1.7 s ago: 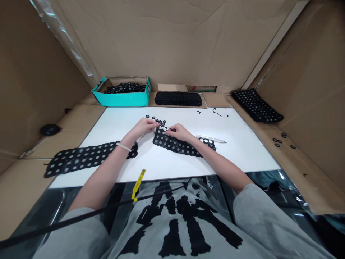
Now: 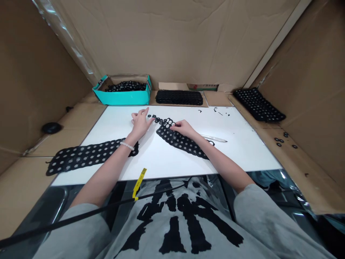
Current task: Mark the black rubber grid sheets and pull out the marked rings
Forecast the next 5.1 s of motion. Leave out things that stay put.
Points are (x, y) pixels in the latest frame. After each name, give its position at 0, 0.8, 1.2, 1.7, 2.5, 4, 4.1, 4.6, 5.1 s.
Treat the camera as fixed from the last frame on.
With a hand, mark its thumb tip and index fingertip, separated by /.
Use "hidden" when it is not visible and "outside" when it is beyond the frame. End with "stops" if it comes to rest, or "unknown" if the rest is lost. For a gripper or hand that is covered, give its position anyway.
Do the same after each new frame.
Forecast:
black rubber grid sheet: (182, 142) (182, 143) (184, 143) (183, 143) (179, 141) (177, 142) (176, 140) (178, 142) (175, 139)
left hand: (157, 119)/(156, 115) (161, 122)/(163, 123) (171, 131)/(170, 129) (171, 131)/(169, 126) (168, 126)/(166, 126) (167, 124)/(169, 127) (161, 119)/(163, 123) (172, 131)/(170, 128) (160, 120)/(159, 115)

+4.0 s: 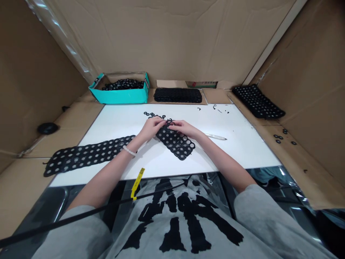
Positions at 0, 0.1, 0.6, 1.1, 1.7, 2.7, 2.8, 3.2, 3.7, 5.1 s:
black rubber grid sheet: (176, 140) (174, 139) (177, 141) (174, 138) (172, 135) (170, 132) (170, 131) (171, 132) (167, 130) (165, 126)
left hand: (166, 123)/(167, 126) (159, 118)/(162, 121) (171, 129)/(169, 127) (158, 119)/(158, 114) (155, 116)/(154, 111) (159, 119)/(161, 121) (157, 117)/(159, 119) (168, 124)/(168, 121) (156, 116)/(154, 112) (150, 114)/(149, 112)
right hand: (168, 128)/(168, 129) (168, 129)/(171, 131) (169, 126)/(171, 130) (168, 129)/(174, 131) (169, 128)/(174, 130) (169, 128)/(174, 130) (169, 128)/(174, 130) (170, 125)/(172, 128) (169, 127)/(173, 129) (168, 127)/(173, 131)

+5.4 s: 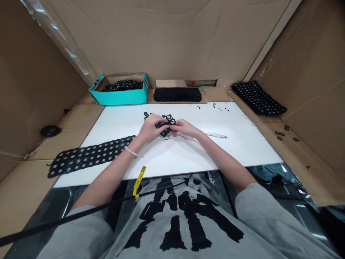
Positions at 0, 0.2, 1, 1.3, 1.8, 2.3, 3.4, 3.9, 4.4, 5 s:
left hand: (168, 125)/(167, 121) (171, 128)/(169, 126) (169, 127)/(168, 126) (161, 119)/(163, 121) (169, 127)/(169, 124) (156, 116)/(158, 115) (168, 124)/(167, 124) (153, 116)/(153, 116) (161, 119)/(161, 122) (168, 125)/(167, 126)
right hand: (166, 128)/(170, 131) (167, 126)/(171, 130) (168, 127)/(171, 124) (170, 127)/(175, 123) (171, 128)/(173, 125) (174, 128)/(175, 123) (170, 126)/(175, 123) (173, 127)/(173, 126) (174, 129)/(170, 125) (170, 125)/(171, 124)

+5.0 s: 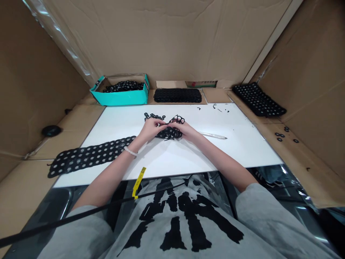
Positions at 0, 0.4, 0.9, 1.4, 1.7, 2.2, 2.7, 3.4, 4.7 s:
left hand: (168, 126)/(167, 126) (151, 114)/(153, 113) (170, 129)/(169, 129) (157, 118)/(158, 114) (168, 125)/(165, 127) (156, 119)/(155, 114) (170, 125)/(168, 127) (163, 121)/(162, 120) (164, 122)/(167, 123)
right hand: (170, 126)/(171, 124) (169, 129)/(174, 127) (169, 126)/(173, 121) (175, 124)/(176, 121) (173, 125)/(174, 121) (176, 125)/(178, 119) (169, 123)/(173, 121) (170, 126)/(174, 123) (170, 127)/(172, 129)

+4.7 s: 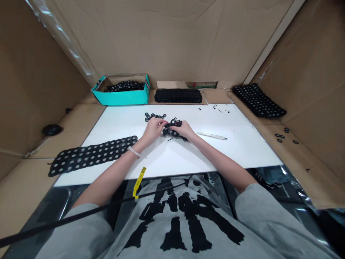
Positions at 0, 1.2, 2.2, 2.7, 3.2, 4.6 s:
small black rubber ring: hidden (124, 137) (124, 137) (129, 135) (149, 125) hidden
left hand: (165, 122)/(168, 124) (154, 116)/(155, 114) (133, 123)/(132, 119) (133, 135)/(130, 135) (152, 130)/(151, 128) (168, 124)/(164, 124)
right hand: (170, 127)/(173, 129) (177, 126)/(179, 119) (179, 126)/(179, 119) (177, 128)/(177, 121) (178, 128)/(177, 121) (178, 124)/(180, 117)

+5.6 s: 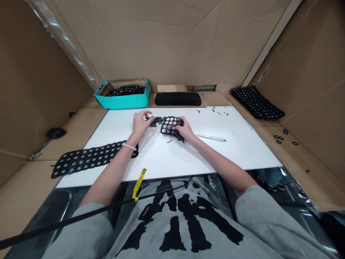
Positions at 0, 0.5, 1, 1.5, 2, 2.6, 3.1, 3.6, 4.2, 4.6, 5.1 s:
left hand: (155, 119)/(153, 116) (163, 123)/(162, 124) (168, 128)/(165, 128) (170, 130)/(168, 133) (155, 122)/(156, 117) (167, 129)/(165, 127) (170, 131)/(167, 127) (152, 119)/(152, 119) (170, 131)/(167, 128) (157, 122)/(156, 121) (168, 130)/(166, 130)
right hand: (175, 128)/(178, 122) (175, 129)/(177, 122) (175, 127)/(179, 121) (172, 125)/(176, 121) (173, 127)/(176, 123) (170, 129)/(176, 122) stops

